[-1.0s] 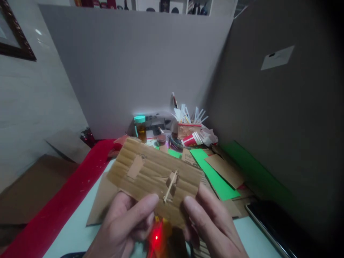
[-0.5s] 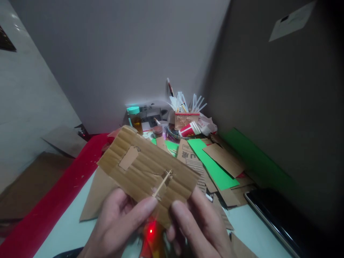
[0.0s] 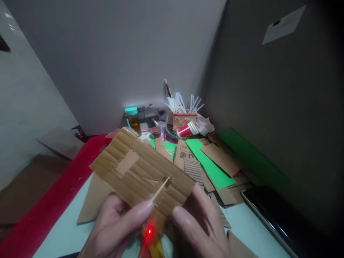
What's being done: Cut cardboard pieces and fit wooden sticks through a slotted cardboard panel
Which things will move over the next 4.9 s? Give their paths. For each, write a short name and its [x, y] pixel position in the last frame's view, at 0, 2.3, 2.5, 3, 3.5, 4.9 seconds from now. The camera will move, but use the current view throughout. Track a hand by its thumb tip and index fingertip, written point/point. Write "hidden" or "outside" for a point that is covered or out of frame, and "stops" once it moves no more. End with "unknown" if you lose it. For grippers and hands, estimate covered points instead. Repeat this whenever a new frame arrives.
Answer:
slotted cardboard panel: [142, 176] [140, 188] [141, 189] [144, 191] [144, 192] [131, 196]
short wooden stick: [161, 188] [160, 197] [158, 201] [159, 205] [159, 203] [146, 210]

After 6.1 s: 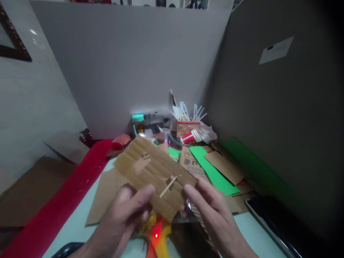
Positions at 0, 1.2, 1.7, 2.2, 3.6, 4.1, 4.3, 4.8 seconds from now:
slotted cardboard panel: [155, 176] [180, 158] [169, 191] [168, 188] [161, 183] [163, 184] stops
short wooden stick: [168, 186] [195, 165] [192, 189] [187, 184] [182, 176] stops
right hand: [184, 183]/[182, 195] [208, 160]/[216, 177] [200, 168]/[191, 178] [194, 171]/[188, 175] [184, 187]/[195, 157] [185, 184]/[187, 162] stops

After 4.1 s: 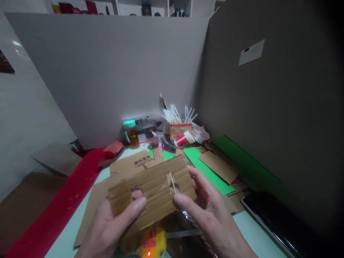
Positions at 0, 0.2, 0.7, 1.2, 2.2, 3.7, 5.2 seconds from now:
slotted cardboard panel: [153, 193] [153, 194] [155, 193] [174, 175] [174, 178] [168, 174] [151, 222]
short wooden stick: [173, 183] [173, 184] [173, 183] [190, 172] [190, 173] [181, 177] [158, 256]
short wooden stick: hidden hidden hidden [136, 200] hidden [149, 187] [148, 204]
right hand: [175, 191]/[178, 166] [175, 191]/[179, 166] [175, 190]/[179, 167] [193, 167]/[195, 160] [192, 168]/[195, 161] [187, 173]/[189, 172] [161, 198]/[155, 202]

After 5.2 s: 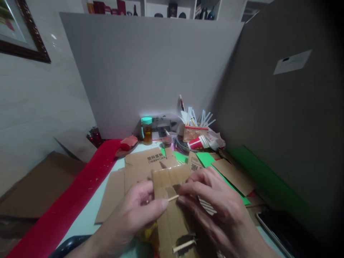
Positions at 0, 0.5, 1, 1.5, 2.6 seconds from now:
slotted cardboard panel: [176, 215] [182, 213] [183, 214] [184, 216] [181, 215]
short wooden stick: [184, 246] [194, 247] [192, 247] [194, 249] [194, 249]
short wooden stick: [173, 198] [182, 193] [181, 196] [181, 197] [179, 195]
left hand: [174, 197]/[181, 187] [177, 200]/[185, 186] [177, 195]/[182, 188] [175, 192]/[180, 192] [173, 189]/[181, 186]
right hand: [185, 195]/[180, 197] [196, 189]/[198, 199] [195, 191]/[197, 201] [194, 192]/[198, 203] [186, 187]/[191, 200]

